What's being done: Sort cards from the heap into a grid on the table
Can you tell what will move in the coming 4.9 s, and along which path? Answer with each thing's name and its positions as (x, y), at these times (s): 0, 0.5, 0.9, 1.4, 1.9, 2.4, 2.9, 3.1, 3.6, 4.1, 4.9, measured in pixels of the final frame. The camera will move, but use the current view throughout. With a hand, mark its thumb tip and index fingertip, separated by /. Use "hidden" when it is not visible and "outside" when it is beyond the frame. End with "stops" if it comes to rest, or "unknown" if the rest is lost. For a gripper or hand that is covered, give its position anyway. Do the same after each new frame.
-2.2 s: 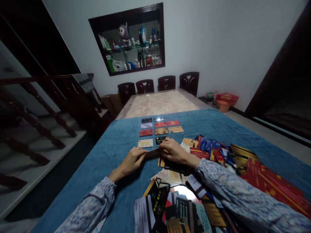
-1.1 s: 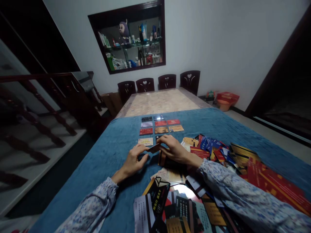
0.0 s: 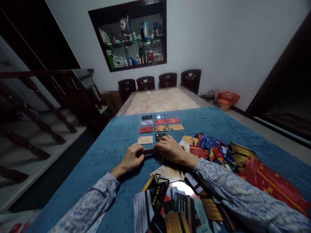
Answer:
gold card with dark markings: (150, 151) (151, 151) (150, 150) (150, 148) (150, 146) (152, 145) (154, 140) (160, 133) (173, 124) (176, 124) (176, 126)
left hand: (142, 153)/(144, 155) (144, 153)/(145, 156) (143, 152)/(144, 153) (143, 150)/(144, 151) (143, 150)/(145, 142) (145, 150)/(146, 141) (146, 145)/(149, 135) (151, 139)/(154, 129) (167, 130)/(168, 123) (171, 130)/(170, 127) (171, 131)/(169, 129)
right hand: (157, 148)/(154, 149) (158, 148)/(153, 147) (158, 148)/(152, 146) (158, 146)/(153, 143) (158, 145)/(155, 142) (159, 145)/(155, 141) (161, 141)/(158, 135) (166, 133)/(162, 129) (180, 127)/(178, 125) (183, 127)/(181, 126) (182, 129)/(180, 127)

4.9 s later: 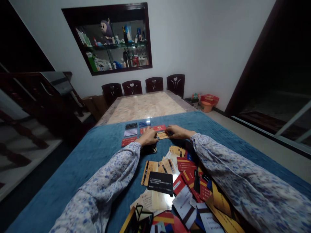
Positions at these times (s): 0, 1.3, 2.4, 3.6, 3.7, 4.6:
black VIP card with gold lettering: hidden hidden hidden (168, 153) (168, 152) (173, 147)
left hand: (158, 141)/(155, 139) (157, 141)/(159, 138) (171, 156)/(164, 154) (162, 155)/(163, 159) (162, 155)/(163, 159) (162, 154)/(171, 149)
right hand: (169, 138)/(167, 136) (169, 137)/(168, 137) (172, 157)/(169, 151) (168, 154)/(169, 152) (168, 152)/(169, 150) (169, 137)/(170, 139)

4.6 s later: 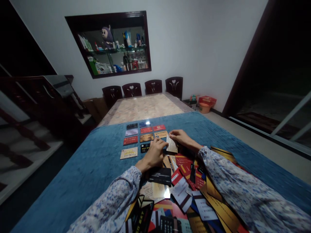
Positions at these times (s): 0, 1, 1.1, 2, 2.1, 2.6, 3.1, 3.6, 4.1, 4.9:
black VIP card with gold lettering: (172, 144) (170, 153) (170, 151) (171, 154) (171, 153) (169, 148) (169, 147) (169, 147) (169, 144) (171, 142)
left hand: (161, 151)/(170, 146) (167, 152)/(164, 153) (167, 153)/(164, 154) (163, 153)/(164, 154) (162, 152)/(166, 153) (159, 149)/(167, 144) (160, 148)/(167, 144) (161, 150)/(167, 144) (159, 148)/(166, 142) (162, 145)/(165, 137)
right hand: (168, 136)/(169, 138) (165, 148)/(164, 146) (168, 151)/(167, 147) (179, 154)/(173, 154) (180, 152)/(172, 152) (177, 147)/(173, 145) (177, 146)/(172, 142) (176, 149)/(172, 142) (176, 148)/(171, 140) (176, 144)/(173, 139)

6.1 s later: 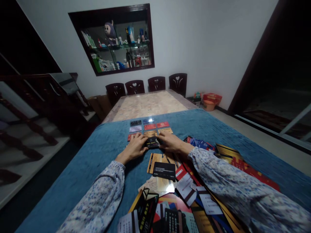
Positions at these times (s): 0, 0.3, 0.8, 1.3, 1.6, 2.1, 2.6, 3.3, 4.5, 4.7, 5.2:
black card with white text: (164, 170) (164, 170) (164, 170) (164, 170) (164, 170) (164, 170) (165, 171) (163, 164) (159, 161) (158, 158) (158, 157)
left hand: (147, 148)/(149, 140) (146, 148)/(148, 143) (146, 148)/(149, 144) (146, 148)/(150, 144) (146, 149)/(149, 144) (157, 162)/(158, 151) (160, 171)/(158, 159) (156, 165)/(159, 161) (148, 162)/(155, 163) (148, 159)/(154, 159) (150, 158)/(153, 158)
right hand: (160, 147)/(156, 139) (159, 147)/(157, 141) (159, 147)/(157, 143) (159, 147)/(157, 143) (159, 147)/(157, 142) (165, 150)/(159, 145) (167, 159)/(165, 160) (172, 169)/(163, 164) (166, 157)/(164, 160) (166, 156)/(168, 161) (166, 157)/(168, 160)

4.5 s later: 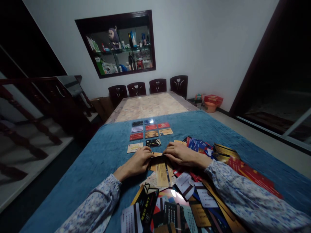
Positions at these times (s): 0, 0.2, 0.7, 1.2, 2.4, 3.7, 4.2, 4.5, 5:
black card with white text: (159, 159) (159, 156) (159, 155) (160, 151) (156, 153) (156, 151) (156, 150) stops
left hand: (149, 160)/(156, 161) (149, 157)/(155, 157) (151, 156)/(154, 156) (153, 154)/(157, 154) (148, 154)/(153, 150) (147, 155)/(153, 149) (146, 154)/(152, 147) (146, 154)/(151, 146) (148, 155)/(151, 144)
right hand: (166, 155)/(164, 158) (166, 155)/(168, 159) (166, 155)/(168, 158) (167, 153)/(166, 154) (158, 149)/(157, 150) (163, 151)/(158, 147) (163, 153)/(157, 146) (162, 151)/(157, 146) (162, 150)/(157, 143)

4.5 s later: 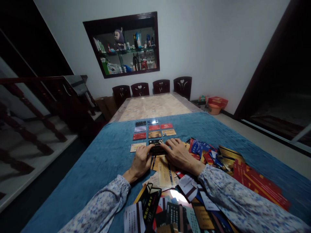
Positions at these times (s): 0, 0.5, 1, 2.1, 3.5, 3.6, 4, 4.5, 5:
black card with white text: (158, 150) (158, 148) (157, 145) (141, 122) stops
left hand: (149, 153)/(154, 146) (151, 155)/(155, 144) (149, 151)/(153, 139) (137, 126)/(139, 121) (137, 127)/(140, 125) (137, 127)/(140, 124) (136, 127)/(139, 123) (137, 127)/(140, 124) (145, 150)/(150, 146)
right hand: (165, 152)/(160, 146) (166, 150)/(160, 143) (165, 147)/(159, 139) (147, 124)/(145, 121) (147, 126)/(144, 123) (147, 126)/(144, 123) (147, 125)/(143, 122) (152, 125)/(148, 122) (160, 141)/(156, 139)

